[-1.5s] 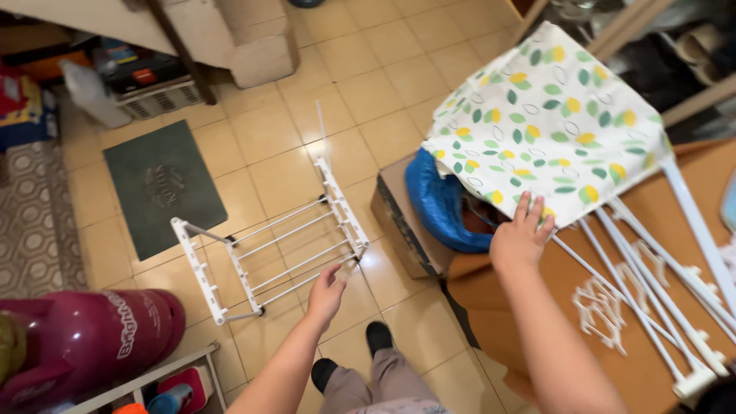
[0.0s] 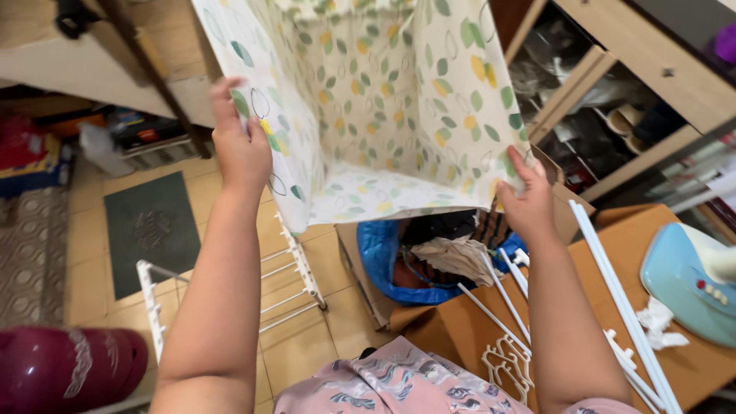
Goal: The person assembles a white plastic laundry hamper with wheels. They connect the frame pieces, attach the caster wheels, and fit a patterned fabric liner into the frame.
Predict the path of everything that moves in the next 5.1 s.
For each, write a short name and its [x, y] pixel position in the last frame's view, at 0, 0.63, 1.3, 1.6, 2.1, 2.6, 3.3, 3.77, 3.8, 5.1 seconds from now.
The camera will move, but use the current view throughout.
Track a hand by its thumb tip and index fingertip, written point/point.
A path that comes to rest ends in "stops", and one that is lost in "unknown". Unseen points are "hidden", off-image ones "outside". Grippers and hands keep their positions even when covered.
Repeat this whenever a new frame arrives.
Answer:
leaf-patterned fabric liner: [368, 115] [253, 174] [158, 183] [150, 199] [154, 212] [119, 207] [179, 266] [195, 238] [189, 234] [242, 209]
left hand: [252, 121]/[246, 85] [131, 183]/[104, 145] [18, 189]/outside [1, 220]/outside [14, 210]/outside [95, 214]/[85, 190] [79, 306]/[86, 250] [68, 236]/[88, 219] [59, 233]/[81, 215] [196, 183]/[196, 181]
right hand: [504, 185]/[514, 149] [363, 187]/[366, 153] [179, 169]/[181, 141] [177, 160]/[172, 160] [192, 188]/[179, 174] [159, 236]/[148, 188] [190, 196]/[173, 205] [245, 166]/[228, 170] [257, 163]/[241, 167] [273, 162]/[266, 128]

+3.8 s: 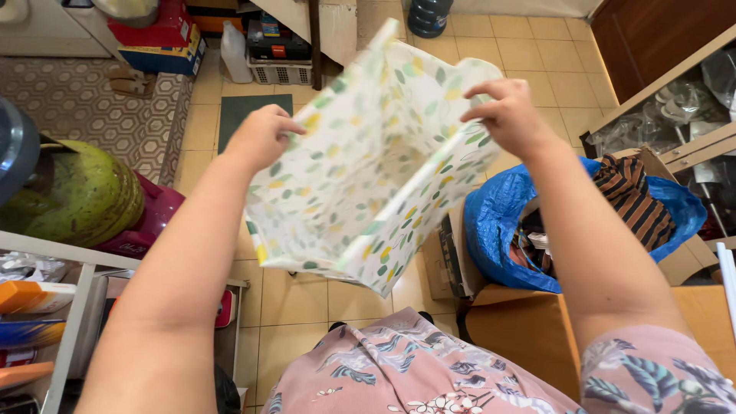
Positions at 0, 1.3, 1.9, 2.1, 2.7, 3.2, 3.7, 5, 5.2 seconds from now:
leaf-patterned fabric liner: [368, 173] [430, 163] [381, 141] [353, 146] [348, 204] [356, 200] [343, 210] [350, 219] [350, 219]
left hand: [283, 141]/[301, 129] [412, 128]/[410, 125] [344, 132]/[348, 121] [331, 147]/[337, 139] [345, 183]/[352, 185] [358, 183]/[363, 185] [337, 238]/[340, 240] [516, 325]/[525, 318] [558, 355]/[566, 348]
right hand: [478, 123]/[465, 123] [504, 128]/[530, 92] [426, 218]/[448, 199] [419, 211]/[447, 183] [402, 227]/[414, 196] [406, 226]/[426, 194] [404, 256]/[400, 240] [557, 370]/[568, 350] [611, 410]/[621, 389]

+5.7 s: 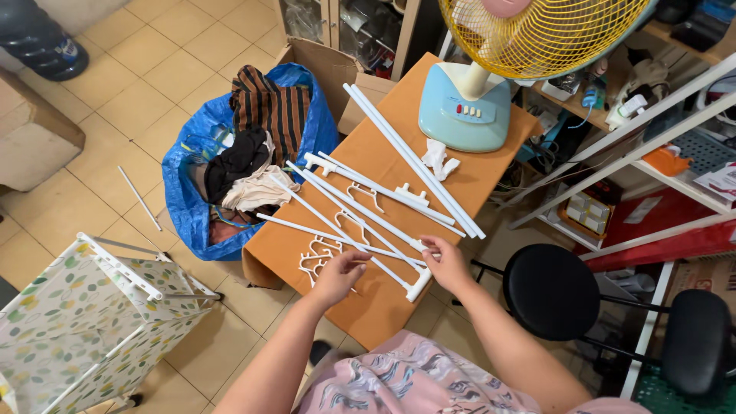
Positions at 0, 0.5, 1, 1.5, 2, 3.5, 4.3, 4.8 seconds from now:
long white tube: [409, 161] [409, 161] [409, 161] [409, 161] [407, 157] [215, 254] [13, 317] outside
left hand: [362, 268]/[366, 259] [354, 244]/[355, 239] [376, 250]/[367, 243] [393, 249]/[376, 246] [398, 244]/[381, 238] [322, 352]/[306, 349] outside [74, 377]/[63, 371]
right hand: [424, 253]/[421, 240] [428, 228]/[426, 217] [406, 198]/[398, 188] [402, 209]/[393, 195] [415, 178]/[415, 162] [264, 324]/[241, 308] outside/[10, 408] outside

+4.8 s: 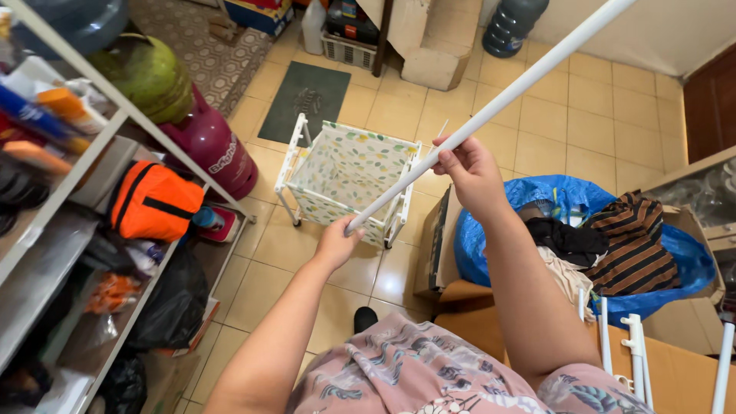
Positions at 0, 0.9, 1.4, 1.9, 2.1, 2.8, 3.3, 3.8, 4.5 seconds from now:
long white tube: [489, 112] [480, 45] [482, 59] [476, 71] [475, 71] [476, 69] [517, 50] [492, 95] [416, 76]
left hand: [363, 231]/[362, 219] [449, 107]/[450, 103] [461, 101]/[457, 98] [457, 98]/[457, 98] [457, 99]/[457, 99] [458, 100]/[456, 100] [448, 126]/[446, 113] [399, 91]/[397, 85] [405, 63]/[406, 58]
right hand: [441, 153]/[436, 143] [456, 64]/[462, 59] [472, 60]/[474, 58] [466, 71]/[469, 70] [466, 71]/[469, 70] [467, 71]/[469, 71] [511, 41]/[513, 47] [552, 106]/[543, 108] [449, 127]/[453, 125]

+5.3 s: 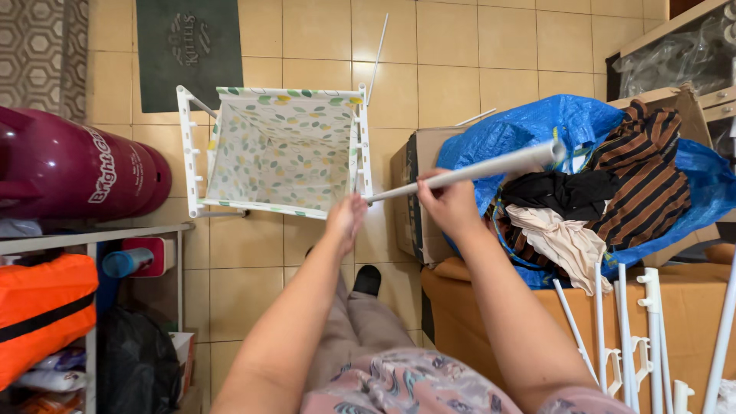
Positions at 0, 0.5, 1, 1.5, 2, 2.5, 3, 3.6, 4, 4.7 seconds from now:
long white tube: [460, 176] [481, 193] [445, 184] [414, 200] [402, 212] [399, 209] [393, 204] [441, 217] stops
long white tube: [722, 339] [722, 339] [722, 339] [722, 339] [722, 339] [722, 339] [722, 339] [722, 339] [722, 339] [699, 335]
left hand: [352, 194]/[361, 194] [368, 208]/[376, 212] [367, 207]/[378, 207] [376, 202]/[389, 203] [378, 181]/[392, 180] [385, 178]/[388, 184] [393, 215]/[371, 195] [552, 345]/[558, 336] [632, 396]/[629, 384] [616, 371]/[614, 362]
right hand: [419, 184]/[421, 181] [435, 197]/[435, 194] [408, 204]/[406, 197] [394, 212]/[393, 203] [373, 204]/[390, 210] [374, 190]/[386, 213] [386, 225]/[406, 180] [583, 377]/[589, 363] outside outside

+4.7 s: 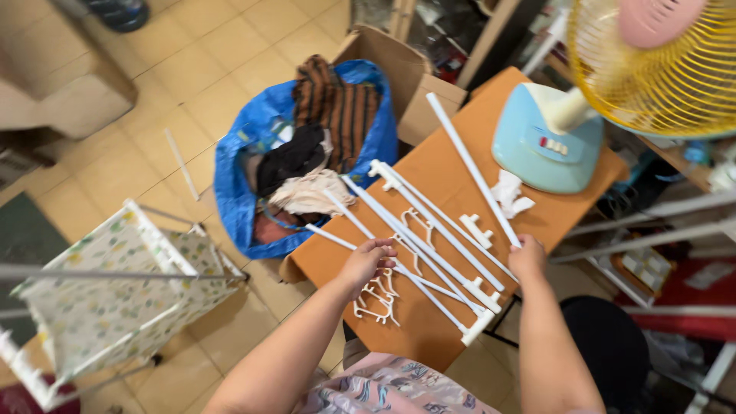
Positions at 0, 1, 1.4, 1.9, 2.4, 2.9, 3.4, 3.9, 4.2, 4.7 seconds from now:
long white tube: [475, 173] outside outside outside outside outside outside outside outside outside
left hand: [385, 250]/[391, 244] outside outside outside outside outside outside outside outside outside
right hand: [511, 246]/[516, 236] outside outside outside outside outside outside outside outside outside

